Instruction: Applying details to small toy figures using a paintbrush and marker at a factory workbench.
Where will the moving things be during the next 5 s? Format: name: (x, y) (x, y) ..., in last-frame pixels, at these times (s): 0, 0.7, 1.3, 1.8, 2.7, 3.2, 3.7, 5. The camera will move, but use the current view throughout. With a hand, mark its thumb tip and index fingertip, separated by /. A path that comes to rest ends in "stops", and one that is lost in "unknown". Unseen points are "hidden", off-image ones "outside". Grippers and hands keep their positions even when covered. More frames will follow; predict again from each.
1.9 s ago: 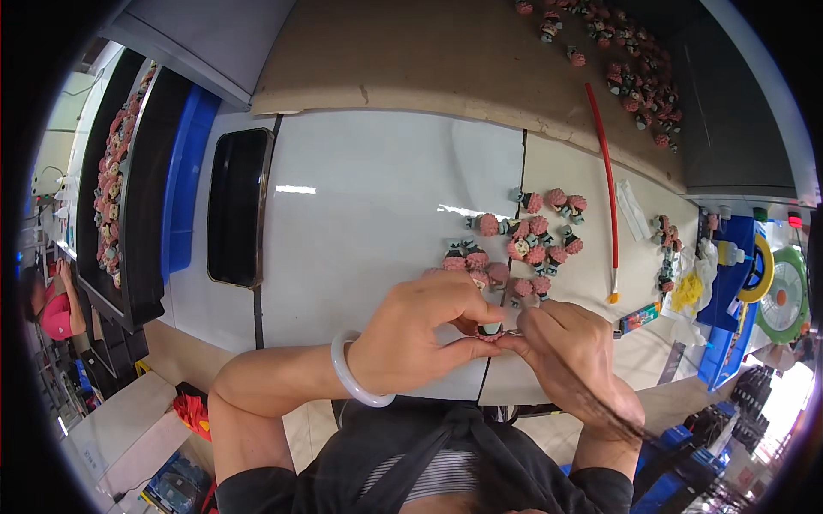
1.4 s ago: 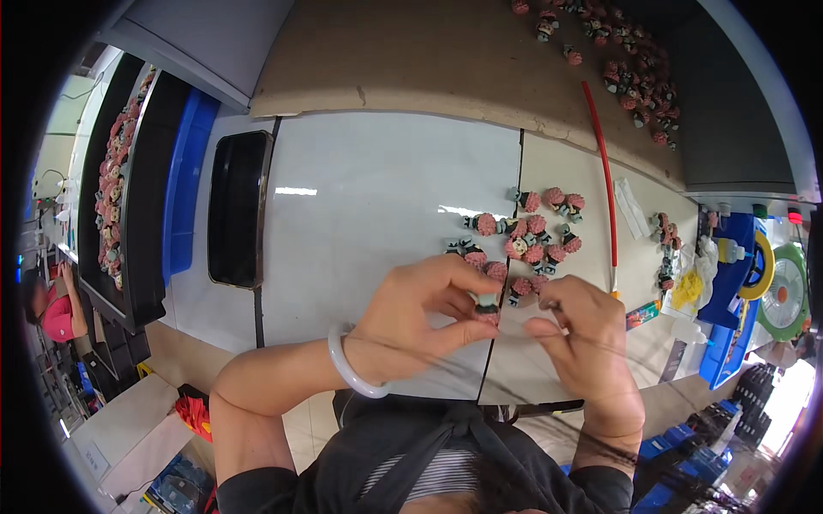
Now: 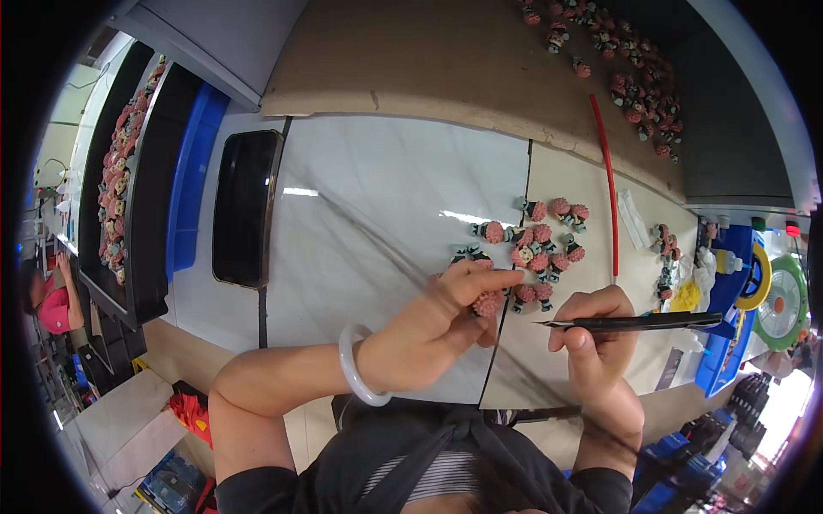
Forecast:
small pink-haired toy figure: (487, 303) (495, 332) (494, 338) (491, 337) (488, 337) (491, 331) (489, 334) (491, 317)
black craft knife: (628, 323) (602, 372) (597, 368) (595, 362) (589, 360) (609, 342) (596, 359) (589, 248)
red paintbrush: (612, 202) (612, 202) (612, 202) (612, 202) (612, 202) (612, 202) (612, 202) (680, 365)
left hand: (488, 328)/(517, 283) (496, 359)/(511, 310) (488, 358)/(511, 313) (486, 357)/(508, 313) (485, 359)/(507, 315) (497, 365)/(501, 317) (495, 367)/(495, 323) (489, 336)/(493, 299)
right hand: (571, 344)/(573, 314) (504, 370)/(530, 343) (504, 366)/(524, 341) (504, 364)/(524, 343) (500, 363)/(519, 344) (521, 353)/(546, 335) (511, 365)/(531, 343) (619, 340)/(626, 336)

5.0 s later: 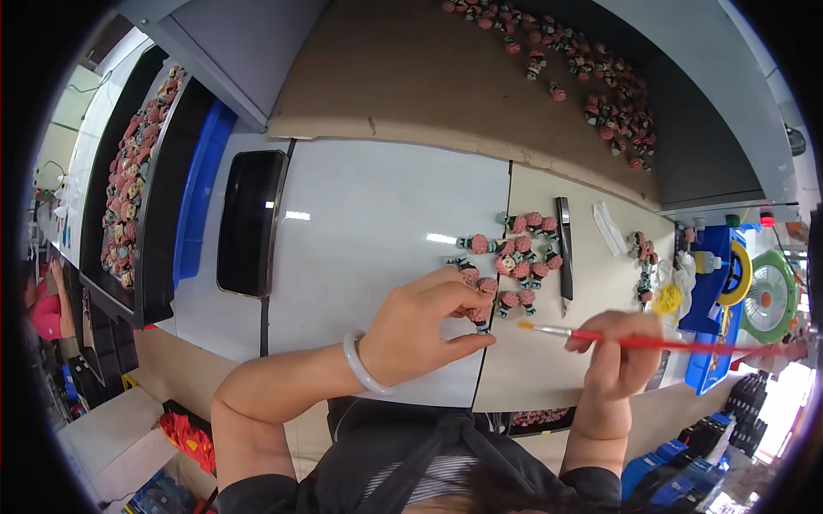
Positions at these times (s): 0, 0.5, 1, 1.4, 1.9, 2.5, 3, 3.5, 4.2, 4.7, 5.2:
small pink-haired toy figure: (481, 319) (485, 326) (485, 329) (485, 316) (491, 307) (496, 323) (488, 328) (490, 341) (488, 340) (488, 329) (477, 315)
black craft knife: (564, 254) (564, 254) (564, 254) (564, 254) (565, 247) (622, 324) (590, 351) (576, 383) (574, 380) (645, 311) (588, 215)
red paintbrush: (656, 343) (630, 366) (650, 345) (655, 229) (564, 209) (576, 212) stops
left hand: (480, 337)/(483, 302) (480, 345)/(483, 312) (483, 349)/(489, 312) (481, 342)/(493, 300) (479, 323)/(502, 284) (479, 310)/(498, 308) (479, 352)/(499, 310) (482, 360)/(499, 319) (483, 363)/(504, 320) (474, 347)/(498, 311) (467, 334)/(483, 296)
right hand: (599, 331)/(605, 327) (569, 337)/(570, 339) (582, 316)/(591, 317) (609, 277)/(609, 271) (571, 279)/(587, 279) (568, 336)/(574, 319) (512, 378)/(539, 332) (498, 376)/(527, 350) (500, 365)/(525, 348) (577, 283)/(589, 278) (583, 262)/(600, 261)

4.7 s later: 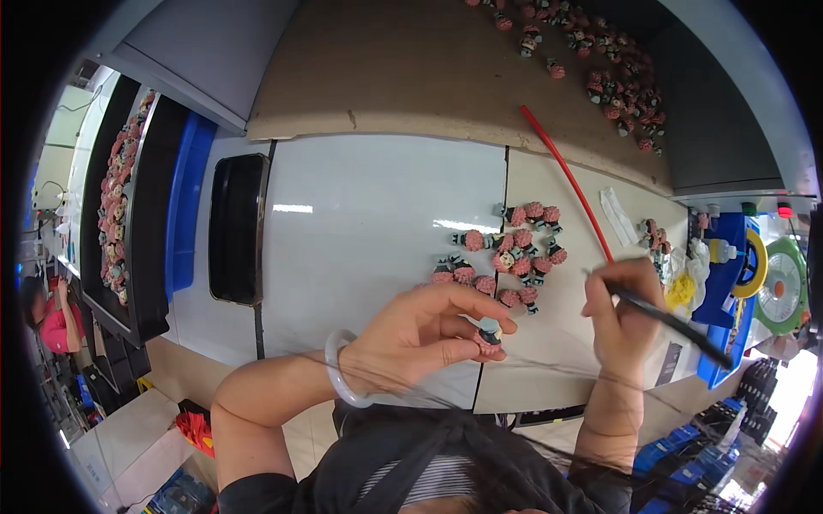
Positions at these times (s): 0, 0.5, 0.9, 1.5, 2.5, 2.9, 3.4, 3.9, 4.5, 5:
small pink-haired toy figure: (489, 335) (477, 320) (475, 323) (477, 313) (475, 311) (474, 311) (478, 314) (480, 325) (497, 376) (488, 409)
black craft knife: (662, 319) (600, 203) (617, 209) stops
piece of yellow tape: hidden hidden hidden (743, 316) (727, 314) (732, 315) (725, 326) (599, 357) (498, 384) (490, 408)
left hand: (474, 354)/(499, 316) (466, 340)/(483, 299) (463, 343)/(474, 295) (465, 332)/(480, 288) (462, 330)/(476, 286) (463, 329)/(477, 287) (464, 330)/(478, 288) (478, 348)/(487, 302) (486, 403)/(509, 343) (470, 427)/(515, 349)
right hand: (588, 283)/(602, 277) (596, 255)/(614, 254) (744, 323)/(742, 325) (747, 332)/(738, 333) (719, 333)/(717, 335) (734, 331)/(726, 328) (718, 333)/(716, 333) (601, 363)/(602, 363) (495, 380)/(517, 363) (484, 423)/(485, 405)

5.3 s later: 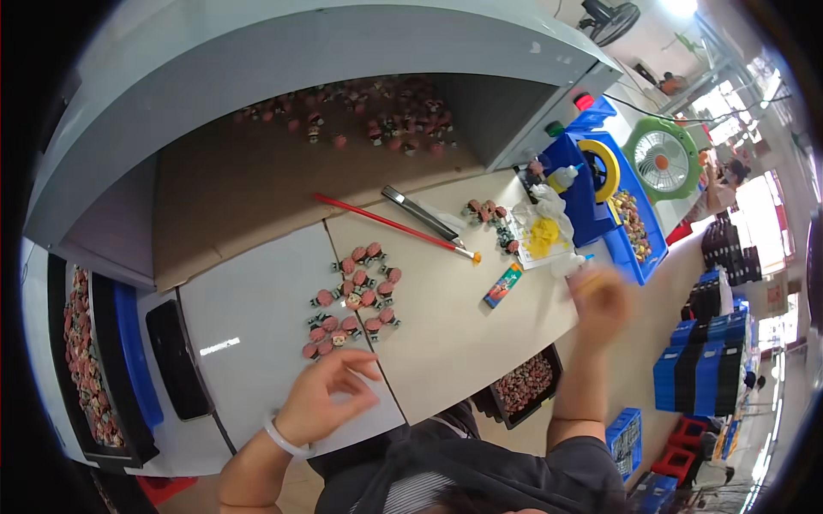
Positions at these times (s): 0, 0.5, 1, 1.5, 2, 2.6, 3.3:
black craft knife: (422, 215) (422, 215) (425, 208) (455, 241) (406, 295) (404, 283) (394, 294)
small pink-haired toy figure: (316, 333) (321, 331) (319, 330) (327, 329) (338, 339) (339, 352) (338, 357)
left hand: (376, 406)/(378, 362) (326, 332)/(319, 310) (327, 334)/(323, 317) (330, 340)/(320, 325) (339, 357)/(344, 322) (359, 368)/(347, 338) (369, 375)/(347, 341)
right hand: (585, 285)/(583, 284) (624, 219)/(638, 200) (443, 234)/(448, 219) (441, 233)/(447, 218) (416, 288)/(422, 271) (408, 290)/(397, 254) (405, 306)/(388, 279)

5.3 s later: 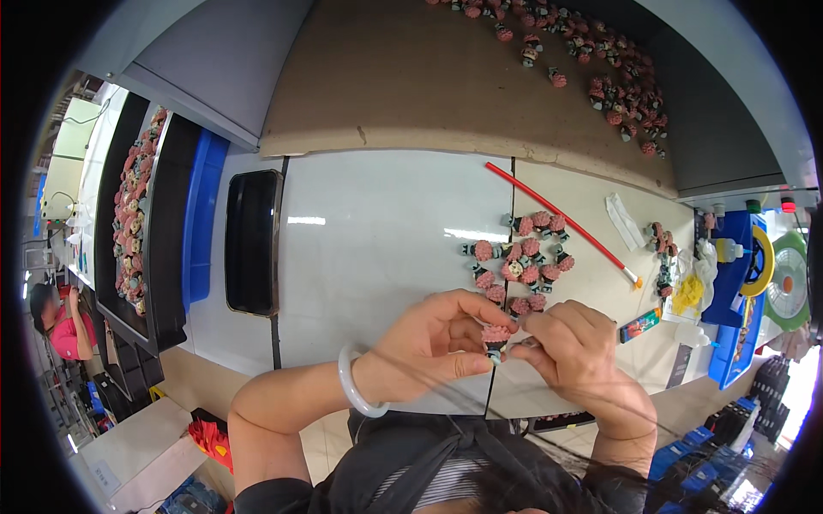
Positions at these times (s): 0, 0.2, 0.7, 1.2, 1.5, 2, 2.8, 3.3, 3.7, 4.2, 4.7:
black craft knife: (547, 337) (557, 340) (551, 341) (608, 309) (601, 303) (587, 289) (550, 327) (615, 257) (588, 285) (539, 331) (546, 338)
small pink-haired toy figure: (495, 342) (499, 347) (501, 347) (227, 233) hidden hidden hidden hidden hidden hidden hidden
small pink-haired toy figure: (480, 249) (480, 249) (480, 249) (480, 249) (480, 249) (466, 242) (486, 329) (485, 331) (494, 335) (485, 330) (497, 343)
left hand: (487, 367)/(499, 319) (487, 377)/(501, 329) (489, 375)/(502, 332) (239, 241)/(219, 193) (160, 205)/(132, 162) (458, 251)/(482, 236) (484, 361)/(497, 309) (485, 360)/(501, 311) (485, 367)/(500, 318) (472, 314)/(495, 303) (486, 367)/(501, 320)
right hand: (518, 345)/(532, 323) (510, 363)/(530, 332) (508, 360)/(530, 330) (577, 299)/(596, 301) (574, 292)/(587, 286) (566, 281)/(580, 276) (523, 331)/(537, 316) (609, 264)/(621, 256) (539, 327)/(544, 308) (514, 338)/(530, 325) (504, 359)/(530, 339)

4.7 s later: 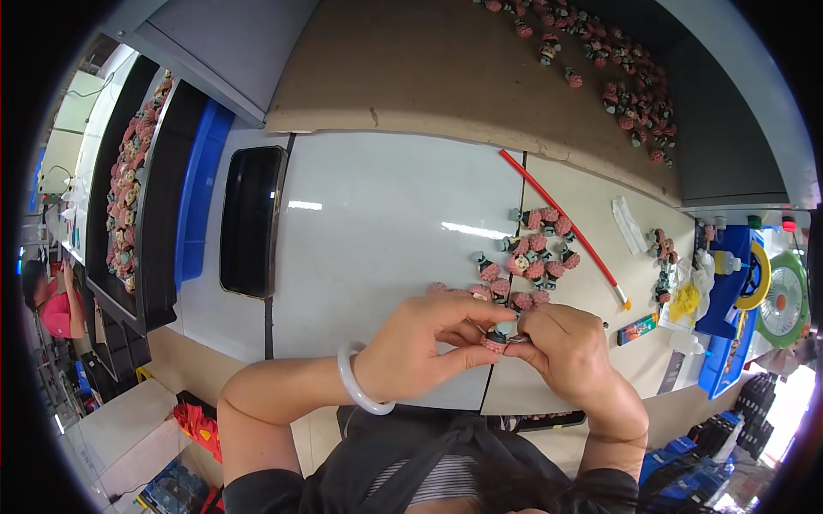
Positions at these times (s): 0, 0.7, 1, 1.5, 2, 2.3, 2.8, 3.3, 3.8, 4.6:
black craft knife: (547, 334) (533, 339) (533, 345) (534, 326) (541, 322) (517, 318) (536, 336) (536, 337) (532, 342) (530, 342)
small pink-haired toy figure: (498, 337) (492, 340) (492, 346) (469, 326) (471, 317) (464, 305) (485, 340) (484, 344) (483, 349) (481, 353)
left hand: (485, 360)/(503, 314) (485, 364)/(505, 316) (485, 368)/(505, 322) (460, 353)/(474, 317) (463, 337)/(461, 289) (455, 326)/(459, 273) (479, 361)/(497, 316) (484, 368)/(500, 319) (481, 371)/(501, 329) (481, 371)/(501, 332)
right hand: (504, 353)/(530, 334) (501, 353)/(526, 340) (500, 356)/(528, 345) (487, 346)/(505, 322) (492, 338)/(506, 313) (511, 332)/(517, 308) (487, 353)/(515, 336) (485, 357)/(510, 337) (483, 362)/(512, 346) (480, 365)/(511, 346)

